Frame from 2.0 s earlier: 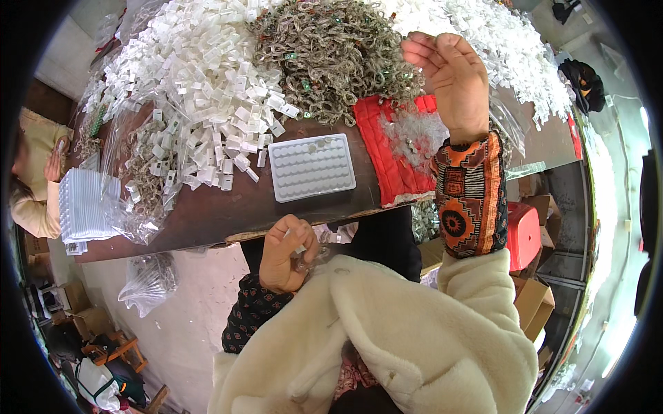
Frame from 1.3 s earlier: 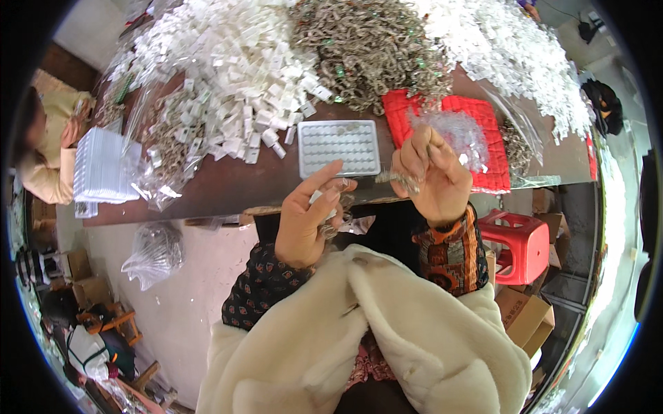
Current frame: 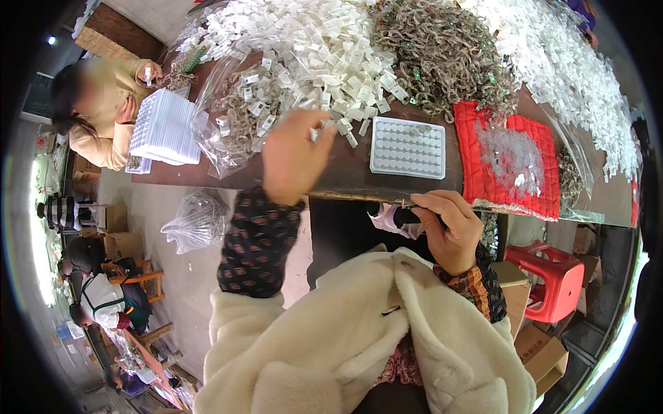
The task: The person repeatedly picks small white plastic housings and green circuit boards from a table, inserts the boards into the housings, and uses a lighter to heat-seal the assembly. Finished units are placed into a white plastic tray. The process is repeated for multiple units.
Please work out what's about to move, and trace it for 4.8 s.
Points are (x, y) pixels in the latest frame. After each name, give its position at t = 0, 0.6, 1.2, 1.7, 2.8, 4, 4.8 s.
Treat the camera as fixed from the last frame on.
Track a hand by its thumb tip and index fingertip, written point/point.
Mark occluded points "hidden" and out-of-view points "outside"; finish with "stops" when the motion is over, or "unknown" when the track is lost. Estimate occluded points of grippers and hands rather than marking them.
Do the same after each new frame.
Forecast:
coiled light wire with green circuit board: (405, 204) (405, 203) (398, 204) (396, 217) (383, 203) hidden hidden
white hinged plastic housing: (323, 125) (367, 162) (384, 192) (383, 198) (368, 181) (374, 190) (373, 187)
left hand: (322, 126)/(320, 112) (364, 163)/(362, 157) (392, 207)/(390, 191) (384, 221)/(377, 203) (364, 197)/(360, 190) stops
right hand: (419, 208)/(418, 197) (413, 211)/(411, 197) (412, 209)/(410, 197) (400, 229)/(399, 213) (399, 216)/(406, 203) (557, 156)/(560, 153) (505, 64)/(512, 64)

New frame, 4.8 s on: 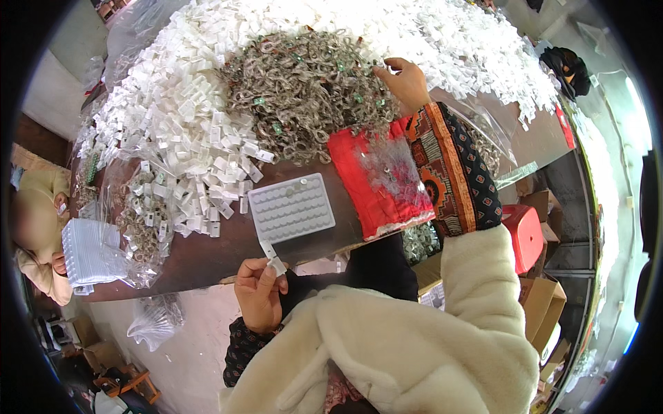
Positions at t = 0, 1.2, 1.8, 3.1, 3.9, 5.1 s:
white hinged plastic housing: (272, 258) (272, 272) (265, 271) (252, 249) (278, 254) (275, 251)
coiled light wire with green circuit board: (381, 70) (291, 284) (288, 293) (278, 280) hidden (293, 286)
left hand: (267, 269)/(266, 262) (281, 290)/(271, 275) (281, 292)/(265, 281) (256, 265)/(254, 255) (271, 259)/(269, 251) (269, 271)/(271, 260)
right hand: (377, 69)/(385, 65) (303, 284)/(291, 275) (296, 293)/(281, 281) (327, 198)/(312, 190) (324, 193)/(320, 186) (284, 266)/(283, 256)

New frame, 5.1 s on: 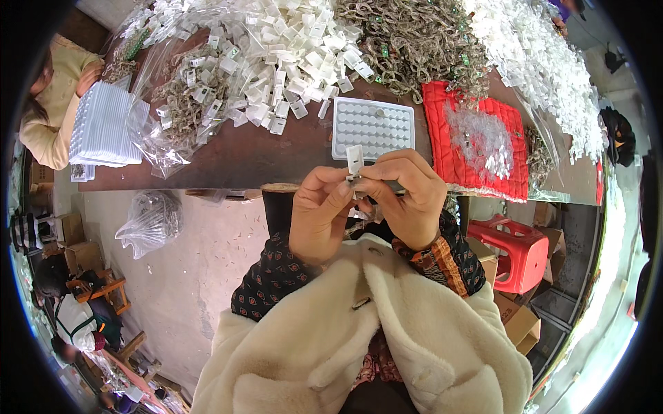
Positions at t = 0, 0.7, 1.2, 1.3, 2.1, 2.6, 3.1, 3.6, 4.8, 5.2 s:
white hinged plastic housing: (355, 165) (354, 158) (355, 163) (355, 164) (356, 174) (361, 173) (348, 179) hidden (321, 180) (322, 180)
coiled light wire with green circuit board: (362, 210) (354, 213) hidden hidden hidden hidden (347, 225) hidden (318, 227) (318, 225)
left hand: (340, 186)/(345, 174) (344, 167)/(346, 165) (349, 162)/(351, 156) (346, 163)/(348, 158) (344, 181)/(346, 177) (347, 172)/(352, 168) (330, 182)/(338, 178) (346, 169)/(345, 165) (304, 189)/(316, 183) (310, 191)/(314, 182)
right hand: (360, 184)/(368, 171) (394, 121)/(392, 116) (372, 158)/(365, 155) (368, 161)/(361, 156) (372, 151)/(372, 142) (376, 181)/(366, 167) (362, 181)/(360, 152) (365, 172)/(358, 164) (339, 187)/(334, 177) (340, 198)/(329, 190)

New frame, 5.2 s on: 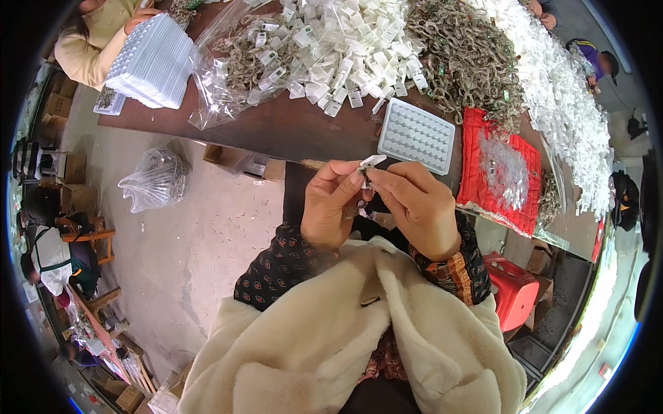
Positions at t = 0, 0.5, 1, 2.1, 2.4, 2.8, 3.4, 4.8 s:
white hinged plastic housing: (370, 167) (376, 168) (367, 166) (380, 162) (388, 178) (383, 184) (390, 184) (412, 195)
coiled light wire with green circuit board: (353, 209) (356, 211) (351, 212) (358, 215) (362, 216) (365, 218) (372, 222) (399, 224)
left hand: (353, 175)/(359, 168) (361, 178)/(365, 170) (351, 175)/(360, 169) (365, 174)/(371, 168) (370, 178)/(379, 177) (366, 178)/(381, 171) (369, 175)/(393, 175) (402, 188)/(408, 183)
right hand: (384, 186)/(378, 175) (388, 179)/(386, 168) (390, 178)/(383, 165) (383, 197)/(390, 168) (396, 169)/(395, 158) (390, 197)/(393, 187) (398, 207)/(408, 188) (474, 181)/(472, 176)

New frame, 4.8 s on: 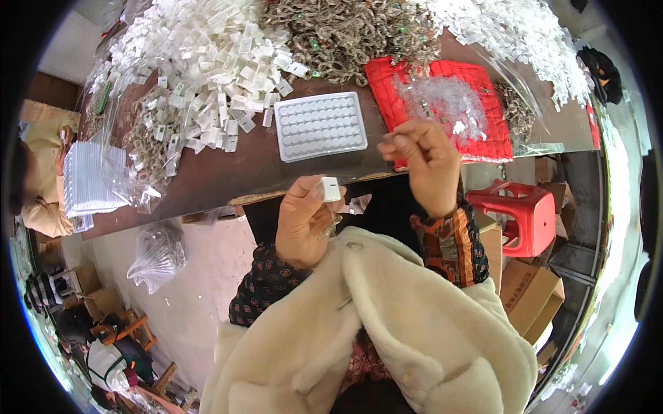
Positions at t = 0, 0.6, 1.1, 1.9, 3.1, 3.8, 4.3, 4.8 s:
white hinged plastic housing: (330, 189) (319, 196) (303, 190) (277, 199) (256, 190) (277, 191) (276, 196) (282, 194)
coiled light wire with green circuit board: (329, 225) (318, 232) (303, 221) (284, 229) (261, 215) (287, 212) (283, 220) (284, 220)
white plastic battery tray, nearly empty: (320, 126) (320, 126) (319, 125) (473, 200) hidden hidden hidden hidden
left hand: (315, 189)/(323, 179) (304, 197)/(313, 186) (289, 189)/(300, 175) (263, 193)/(276, 177) (254, 181)/(259, 174) (272, 177)/(279, 173) (272, 183)/(278, 179) (282, 184)/(287, 178)
right hand: (400, 139)/(395, 135) (331, 188)/(326, 183) (349, 158)/(348, 148) (504, 209)/(506, 205) (367, 117)/(367, 108) (469, 202)/(470, 199) (442, 116)/(442, 109) (353, 101)/(351, 97)

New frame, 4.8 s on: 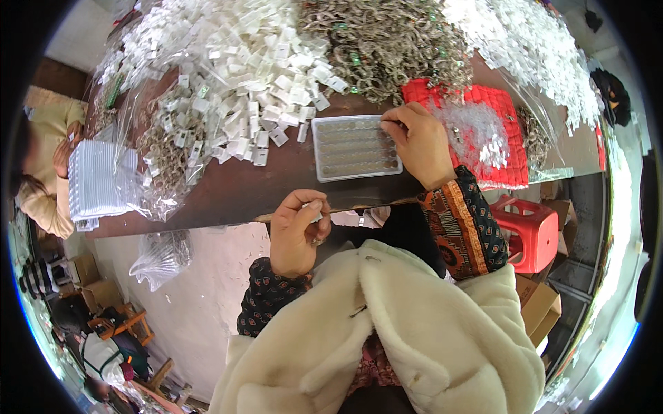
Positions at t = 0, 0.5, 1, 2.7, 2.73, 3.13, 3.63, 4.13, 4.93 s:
white hinged plastic housing: (314, 213) (296, 212) hidden (288, 200) (289, 201) (295, 217) (290, 222) (296, 222) hidden
white hinged plastic housing: hidden hidden (285, 160) (300, 174) (301, 175) (306, 190) (306, 192) (305, 187) (317, 184)
coiled light wire with green circuit board: hidden hidden hidden (397, 100) (394, 115) (331, 220) (329, 226) (330, 226) (331, 232)
left hand: (315, 203)/(319, 197) (295, 201)/(300, 193) (291, 180)/(292, 165) (301, 189)/(304, 172) (303, 190)/(305, 172) (319, 207)/(311, 190) (315, 213)/(306, 201) (311, 212)/(296, 201) (315, 207)/(314, 204)
right hand: (390, 122)/(388, 118) (313, 140)/(304, 137) (290, 157)/(282, 152) (397, 93)/(390, 82) (394, 107)/(384, 95) (344, 200)/(335, 187) (339, 220)/(327, 204) (336, 215)/(325, 192) (346, 220)/(335, 199)

